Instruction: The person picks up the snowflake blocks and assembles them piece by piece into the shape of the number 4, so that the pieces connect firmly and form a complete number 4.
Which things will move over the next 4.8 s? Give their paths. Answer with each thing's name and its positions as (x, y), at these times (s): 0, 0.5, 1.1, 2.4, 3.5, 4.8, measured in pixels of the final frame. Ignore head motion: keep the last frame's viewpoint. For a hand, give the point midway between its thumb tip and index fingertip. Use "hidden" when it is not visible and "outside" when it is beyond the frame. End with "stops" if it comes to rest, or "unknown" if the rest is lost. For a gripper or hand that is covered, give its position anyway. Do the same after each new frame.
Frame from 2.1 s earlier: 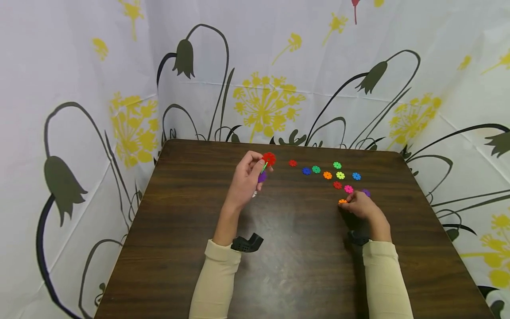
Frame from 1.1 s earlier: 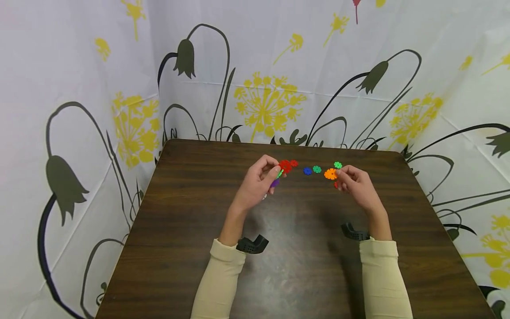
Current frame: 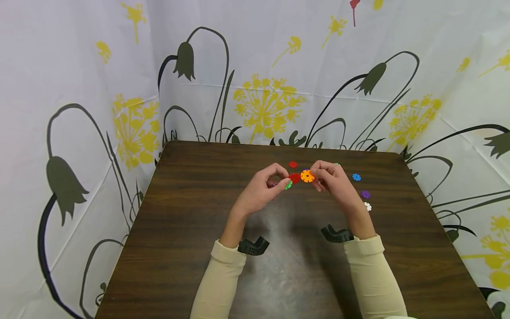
multicolored snowflake block assembly: (289, 184) (292, 186) (293, 185) (284, 177) (266, 175) (284, 180)
orange snowflake block: (308, 176) (306, 180) (307, 177) (294, 161) (272, 149) (297, 164)
pink snowflake block: (350, 189) (350, 189) (350, 189) (350, 189) (347, 190) (340, 168)
left hand: (279, 181) (282, 182) (285, 181) (275, 172) (256, 164) (279, 173)
right hand: (301, 173) (301, 177) (296, 174) (309, 175) (336, 192) (331, 170)

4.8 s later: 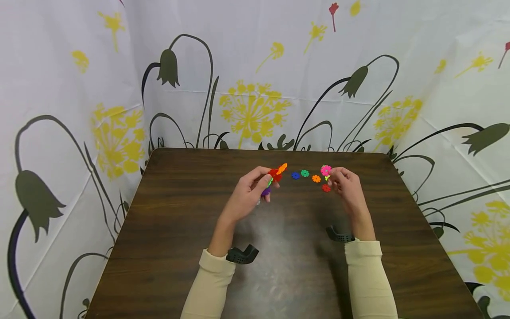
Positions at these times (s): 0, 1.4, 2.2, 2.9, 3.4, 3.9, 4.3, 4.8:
multicolored snowflake block assembly: (269, 185) (276, 186) (269, 190) (260, 182) (257, 181) (240, 176) (232, 175) (231, 173)
orange snowflake block: (282, 168) (288, 177) (281, 182) (270, 164) (267, 164) (247, 157) (236, 154) (236, 152)
pink snowflake block: (326, 171) (298, 172) (288, 177) (275, 156) (272, 156) (251, 149) (240, 145) (238, 143)
left hand: (264, 178) (268, 184) (263, 186) (253, 174) (250, 173) (233, 167) (224, 166) (223, 164)
right hand: (318, 173) (292, 172) (281, 178) (285, 176) (319, 190) (346, 203) (343, 209) (342, 209)

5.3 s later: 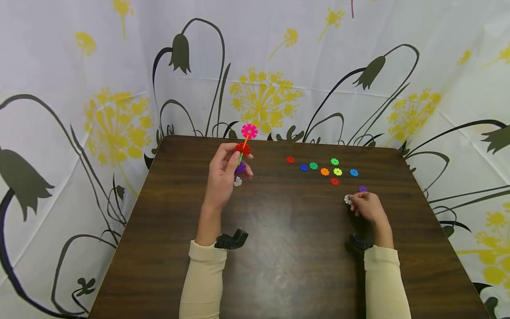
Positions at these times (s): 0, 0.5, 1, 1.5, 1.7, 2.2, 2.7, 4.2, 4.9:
multicolored snowflake block assembly: (241, 162) (252, 163) (259, 160) (262, 160) (262, 160) (258, 160) (258, 162) (273, 162) (270, 161)
orange snowflake block: (245, 143) (256, 142) (262, 138) (265, 139) (265, 140) (260, 142) (256, 142) (275, 140) (266, 138)
pink snowflake block: (249, 131) (261, 133) (267, 128) (269, 127) (268, 129) (263, 131) (255, 130) (275, 127) (264, 125)
white snowflake block: (348, 199) (323, 177) (294, 176) (278, 175) (275, 176) (268, 177) (265, 180) (280, 181) (283, 181)
left hand: (233, 152) (243, 152) (251, 148) (252, 148) (252, 149) (248, 150) (247, 151) (263, 153) (258, 150)
right hand: (338, 199) (314, 179) (283, 178) (268, 175) (266, 174) (260, 176) (253, 182) (264, 184) (269, 185)

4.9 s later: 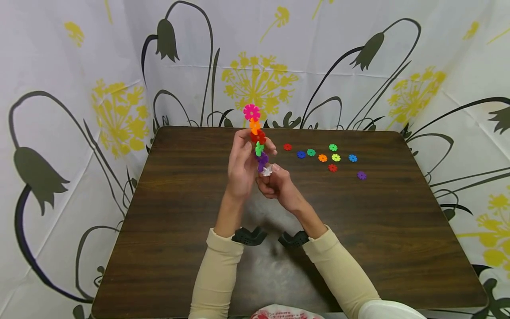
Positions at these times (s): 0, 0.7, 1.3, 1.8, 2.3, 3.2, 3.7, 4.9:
multicolored snowflake block assembly: (260, 151) (272, 150) (253, 145) (252, 147) (249, 148) (250, 152) (253, 156) (258, 153)
orange snowflake block: (255, 127) (266, 128) (235, 127) (232, 133) (230, 137) (236, 153) (246, 166) (250, 153)
pink snowflake block: (252, 113) (261, 115) (224, 118) (220, 124) (217, 130) (226, 157) (239, 175) (244, 157)
white snowflake block: (267, 171) (281, 168) (274, 156) (273, 155) (268, 152) (264, 149) (264, 149) (269, 150)
purple snowflake block: (362, 175) (362, 175) (362, 175) (362, 175) (359, 175) (361, 177) (355, 170) (295, 153)
left hand: (246, 139) (276, 167) (267, 158) (265, 157) (261, 155) stops
right hand: (260, 175) (270, 167) (309, 163) (356, 166) (354, 173) (354, 177) (348, 169) (297, 151)

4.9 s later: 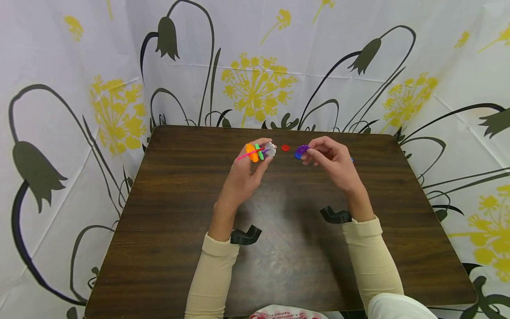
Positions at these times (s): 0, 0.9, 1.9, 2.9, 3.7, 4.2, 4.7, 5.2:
multicolored snowflake block assembly: (261, 152) (268, 154) (267, 142) (245, 143) (232, 142) (231, 143) (235, 146) (245, 151)
orange snowflake block: (252, 152) (264, 147) (266, 116) (234, 120) (218, 121) (217, 120) (223, 124) (236, 139)
pink snowflake block: (246, 156) (260, 147) (264, 102) (227, 107) (208, 111) (207, 108) (213, 112) (228, 131)
white snowflake block: (271, 150) (276, 155) (272, 158) (254, 156) hidden hidden hidden hidden
purple snowflake block: (303, 151) (289, 151) (281, 153) (263, 153) (254, 146) (254, 149) (255, 150) (262, 150)
left hand: (262, 152) (267, 160) (264, 156) (251, 151) (241, 147) (237, 149) (241, 151) (247, 150)
right hand: (298, 151) (285, 153) (276, 154) (258, 158) (282, 145) (317, 164) (319, 170) (316, 172)

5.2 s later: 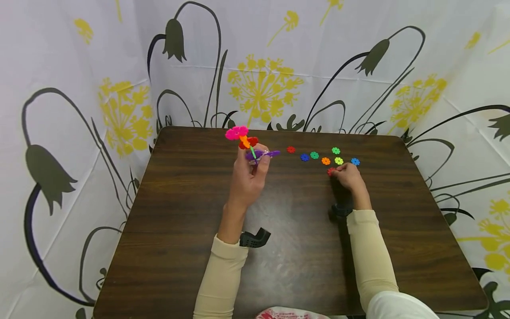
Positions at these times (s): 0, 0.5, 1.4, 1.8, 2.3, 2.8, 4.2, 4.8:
multicolored snowflake block assembly: (253, 153) (251, 153) (255, 154) (260, 156) (267, 158) (264, 155) (257, 155) (250, 154)
orange snowflake block: (245, 141) (242, 138) (252, 143) (261, 145) (271, 146) (274, 144) (257, 149) (245, 145)
pink snowflake block: (237, 133) (234, 128) (247, 135) (258, 137) (273, 142) (278, 140) (255, 144) (240, 139)
red snowflake block: (331, 172) (324, 170) (290, 151) (286, 152) (284, 152) hidden (280, 149) (274, 147)
right hand: (323, 174) (316, 170) (284, 151) (281, 152) (279, 155) (273, 156) (319, 160) (316, 162)

